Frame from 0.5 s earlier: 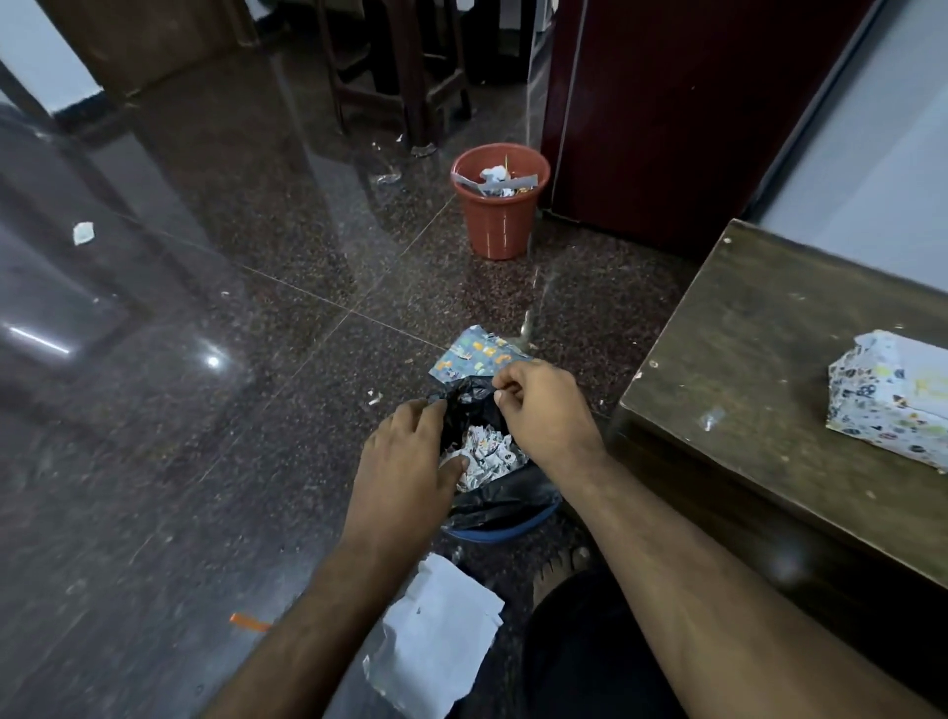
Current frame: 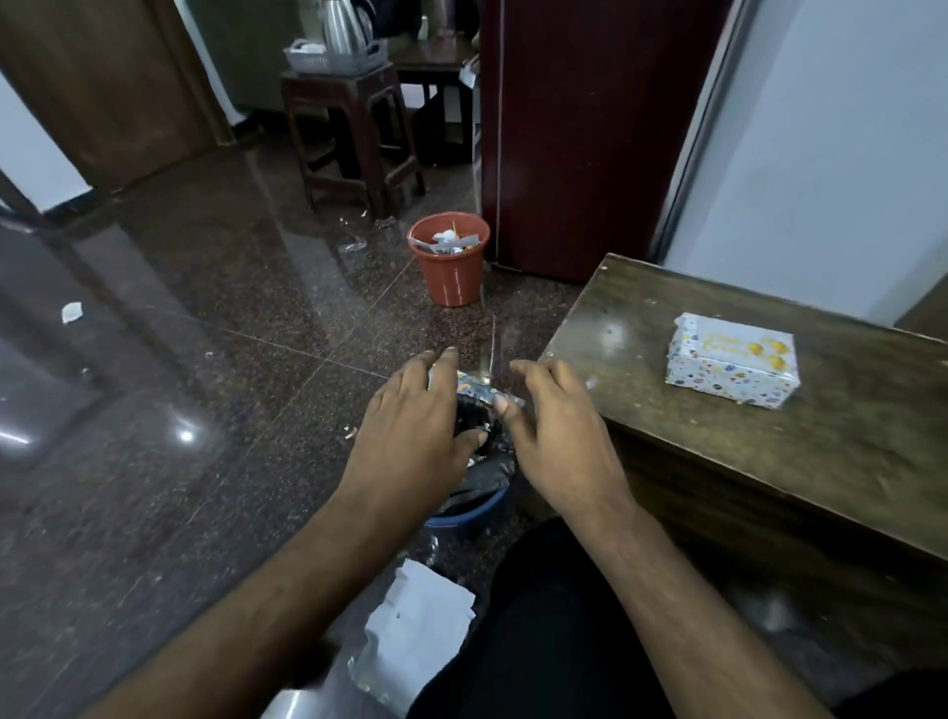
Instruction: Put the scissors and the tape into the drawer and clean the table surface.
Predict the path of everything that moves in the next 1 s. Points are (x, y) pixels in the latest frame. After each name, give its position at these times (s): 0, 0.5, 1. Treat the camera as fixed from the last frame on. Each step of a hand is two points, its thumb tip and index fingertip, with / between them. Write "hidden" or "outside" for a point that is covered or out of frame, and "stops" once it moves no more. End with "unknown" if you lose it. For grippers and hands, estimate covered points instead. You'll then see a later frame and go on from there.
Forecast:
left hand: (486, 423)/(451, 339) (697, 453)/(668, 344) (748, 431)/(713, 348)
right hand: (499, 393)/(513, 357) (720, 413)/(743, 365) (792, 432)/(807, 403)

